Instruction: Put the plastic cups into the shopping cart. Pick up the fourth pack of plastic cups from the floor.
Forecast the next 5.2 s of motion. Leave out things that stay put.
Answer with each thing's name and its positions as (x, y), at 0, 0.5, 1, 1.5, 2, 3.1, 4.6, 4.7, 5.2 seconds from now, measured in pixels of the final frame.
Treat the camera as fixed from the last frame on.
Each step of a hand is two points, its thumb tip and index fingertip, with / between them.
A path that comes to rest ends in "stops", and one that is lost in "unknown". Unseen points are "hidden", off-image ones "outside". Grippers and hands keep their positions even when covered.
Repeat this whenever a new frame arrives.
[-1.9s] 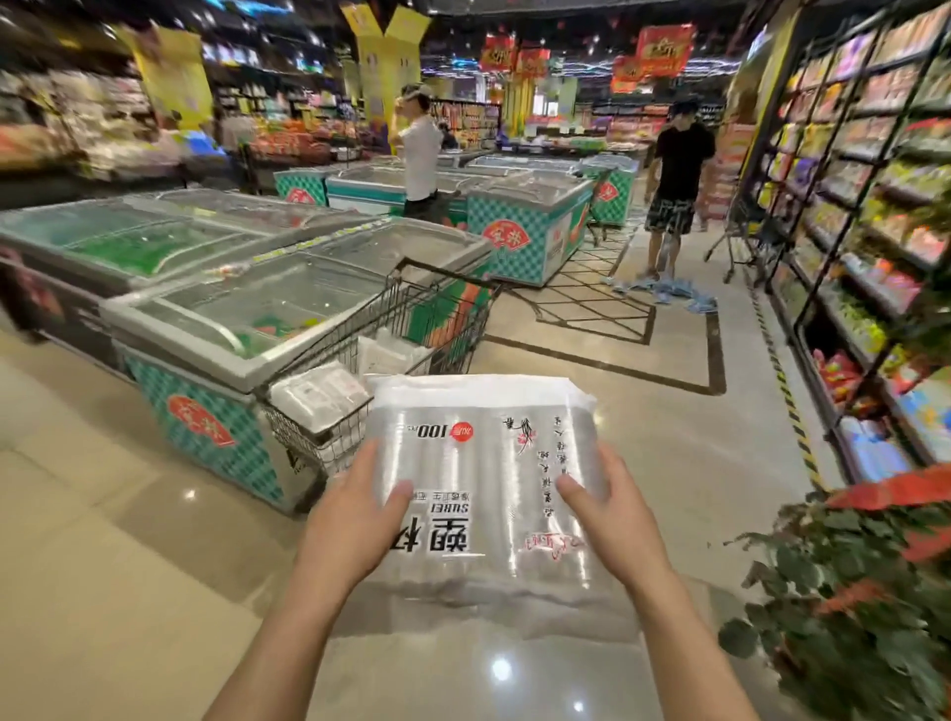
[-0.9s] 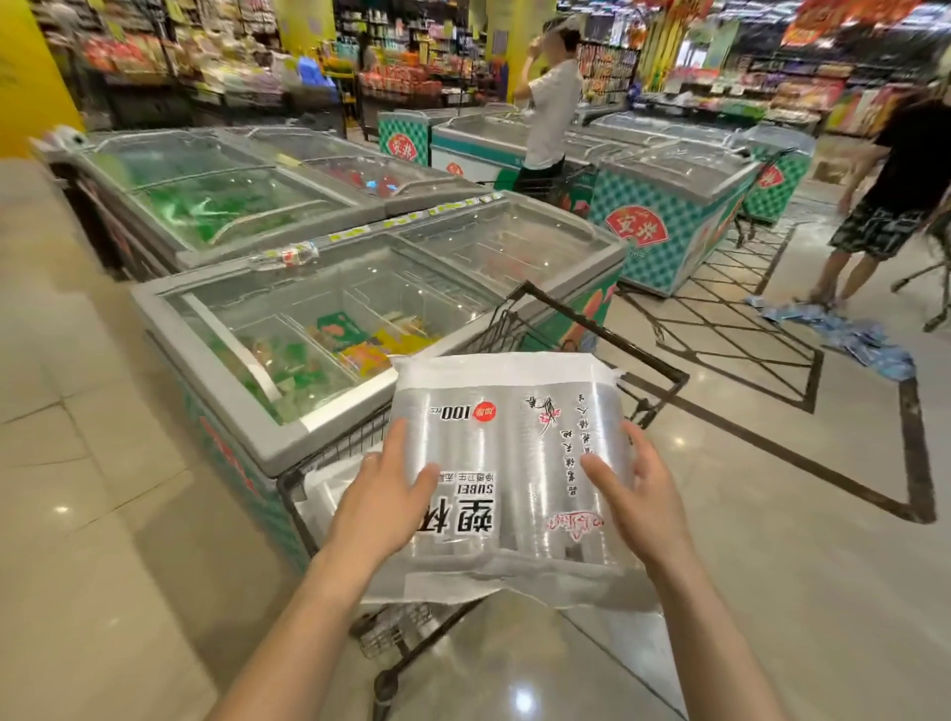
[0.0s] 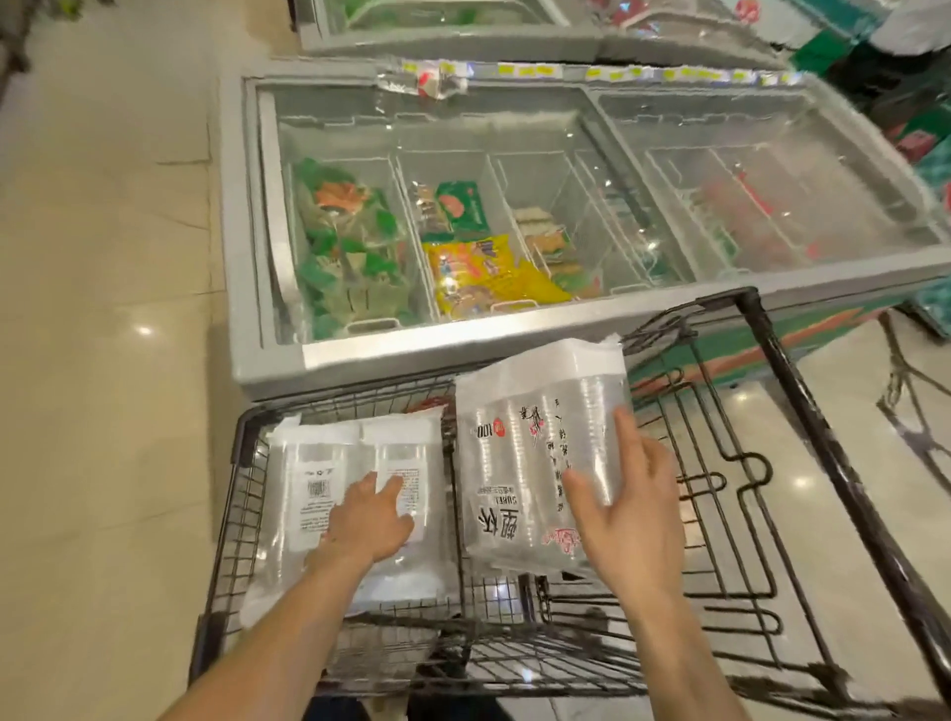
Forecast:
clear pack of plastic cups: (542, 458) (498, 476) (495, 484) (491, 504) (491, 504) hidden hidden hidden hidden
left hand: (413, 511)/(401, 468) (392, 537)/(379, 496) (398, 469)/(381, 430) (252, 311)/(206, 218) unknown
right hand: (570, 466)/(626, 407) (475, 501)/(500, 456) (480, 436)/(500, 404) (354, 290)/(377, 218) unknown

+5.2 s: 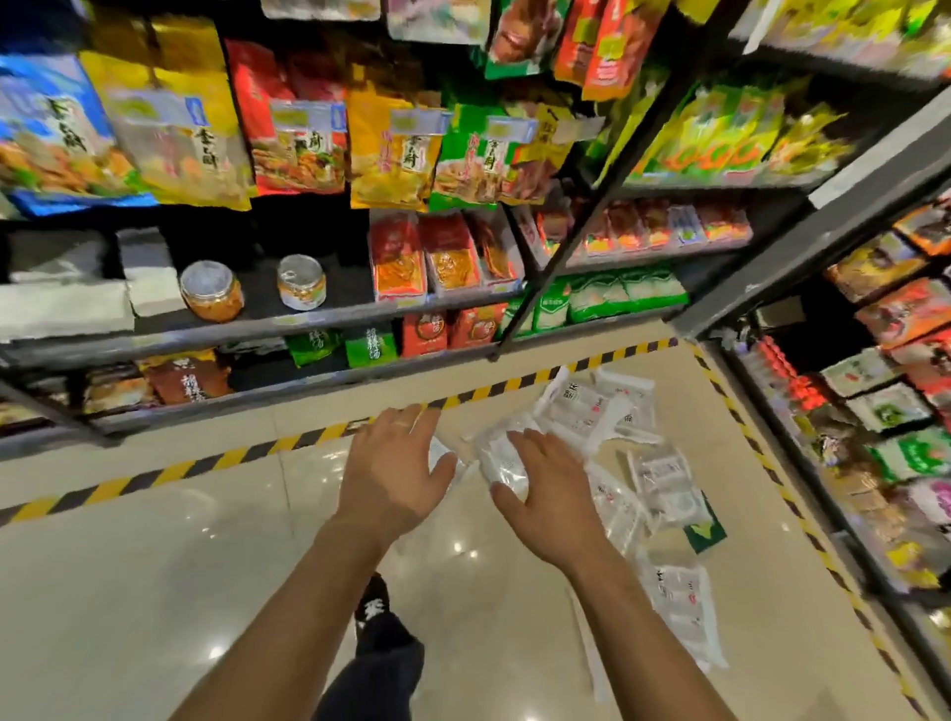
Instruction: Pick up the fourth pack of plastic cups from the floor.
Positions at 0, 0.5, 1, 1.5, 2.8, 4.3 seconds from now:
clear pack of plastic cups: (440, 461) (440, 461) (440, 461) (412, 465) outside hidden
left hand: (453, 451)/(434, 415) (411, 415)/(387, 410) (424, 479)/(401, 473) (414, 481)/(387, 484) unknown
right hand: (494, 479)/(510, 432) (468, 408)/(469, 380) (451, 441)/(450, 419) (441, 448)/(441, 428) outside unknown

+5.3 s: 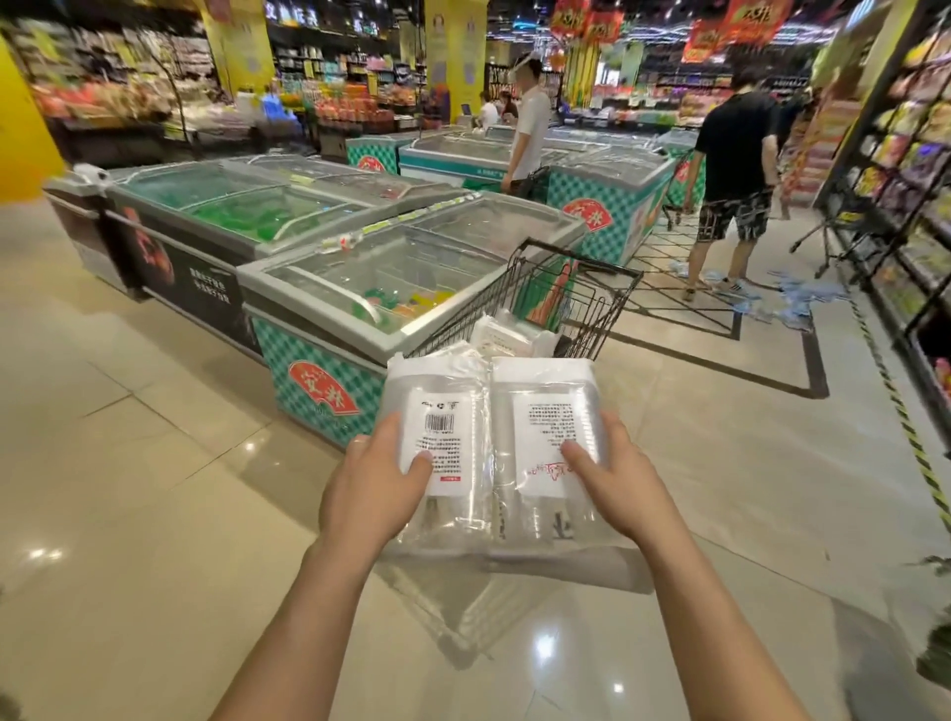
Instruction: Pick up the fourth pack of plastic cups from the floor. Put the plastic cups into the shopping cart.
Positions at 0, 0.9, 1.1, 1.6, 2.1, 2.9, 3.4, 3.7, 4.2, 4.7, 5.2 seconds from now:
clear pack of plastic cups: (495, 461) (487, 263) (491, 252) (524, 232) (528, 257) (536, 242) (543, 224) (543, 224) hidden hidden hidden
left hand: (423, 445)/(404, 410) (459, 293)/(443, 279) (465, 284)/(450, 269) (502, 277)/(486, 266) (518, 317)/(505, 314) (509, 298)/(495, 293) (452, 225)/(435, 212) (433, 220)/(410, 204) (389, 255)/(347, 237) (296, 452)/(179, 472) unknown
right hand: (566, 439)/(591, 405) (520, 279)/(532, 264) (521, 267)/(536, 256) (541, 242)/(549, 229) (538, 268)/(533, 253) (527, 253)/(524, 240) (470, 214)/(462, 206) (449, 206)/(437, 192) (400, 226)/(370, 200) (292, 378)/(187, 348) unknown

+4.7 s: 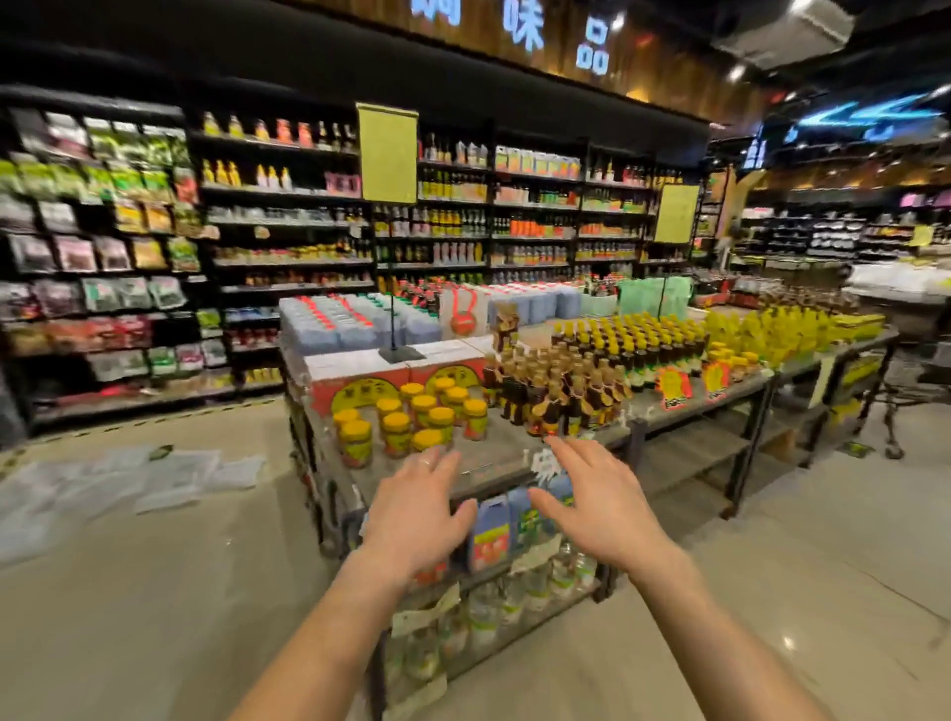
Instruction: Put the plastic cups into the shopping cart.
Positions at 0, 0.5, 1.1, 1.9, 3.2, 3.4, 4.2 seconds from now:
left hand: (476, 495)/(462, 441) (251, 412)/(234, 382) (90, 393)/(73, 372) (93, 350)/(89, 339) (132, 390)/(131, 394) (143, 411)/(142, 415) (152, 481)/(148, 479)
right hand: (528, 482)/(546, 429) (294, 405)/(304, 379) (141, 386)/(152, 366) (130, 352)/(144, 345) (160, 394)/(171, 391) (172, 416)/(184, 412) (184, 473)/(200, 464)

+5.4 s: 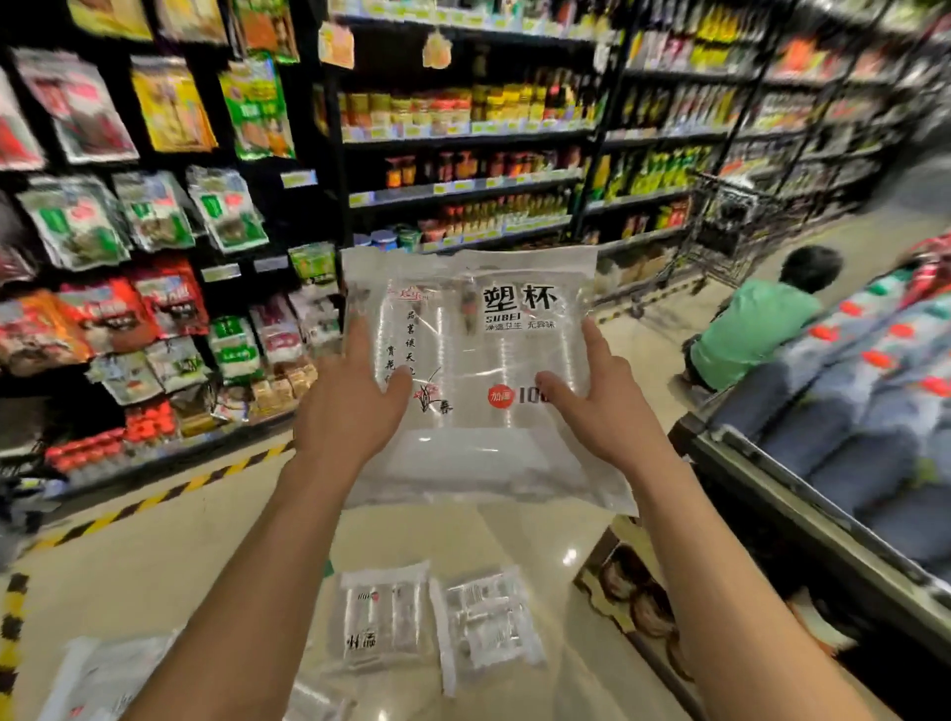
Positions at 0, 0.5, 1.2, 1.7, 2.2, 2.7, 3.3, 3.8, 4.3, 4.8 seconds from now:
clear pack of plastic cups: (475, 372) (943, 532) hidden hidden hidden hidden hidden hidden hidden hidden
left hand: (405, 361)/(357, 311) (809, 428)/(784, 343) unknown
right hand: (542, 369)/(590, 311) outside unknown

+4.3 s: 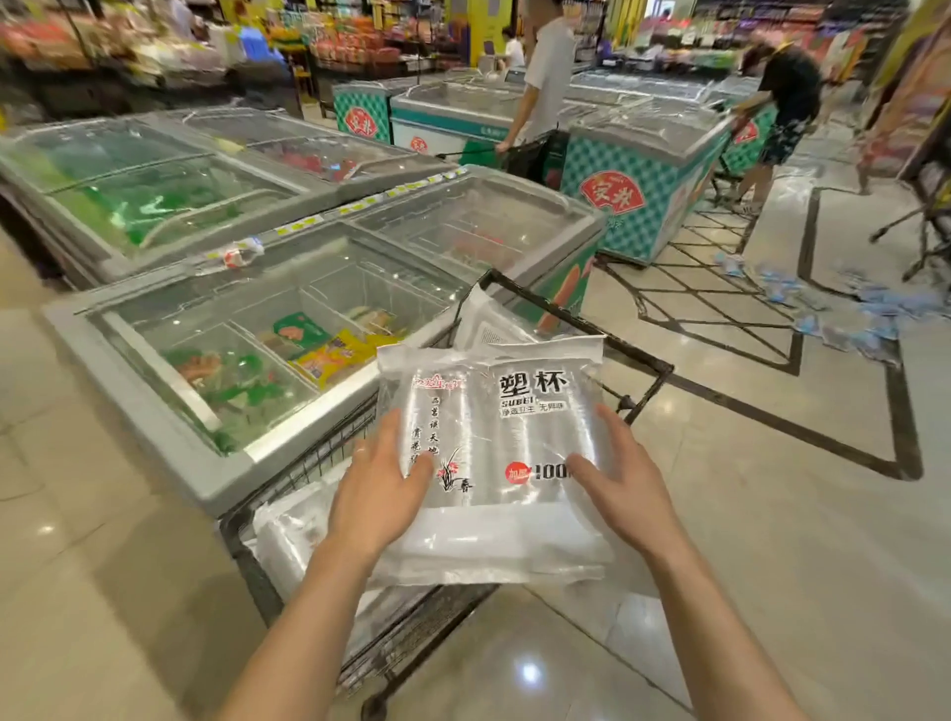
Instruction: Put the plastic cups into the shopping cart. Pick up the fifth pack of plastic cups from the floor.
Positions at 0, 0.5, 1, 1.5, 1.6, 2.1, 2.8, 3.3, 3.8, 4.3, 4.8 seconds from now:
clear pack of plastic cups: (495, 458) (492, 306) (442, 301) (448, 343) (448, 340) (448, 302) (474, 327) hidden hidden hidden hidden
left hand: (429, 448)/(397, 396) (454, 382)/(417, 362) (415, 447)/(391, 441) (407, 474)/(381, 472) (407, 474)/(381, 471) (387, 427)/(357, 424) (176, 492)/(51, 500) unknown
right hand: (569, 452)/(599, 398) (536, 344)/(550, 300) (480, 331)/(472, 293) (481, 358)/(477, 330) (479, 357)/(476, 328) (433, 345)/(427, 321) (224, 413)/(179, 361) unknown

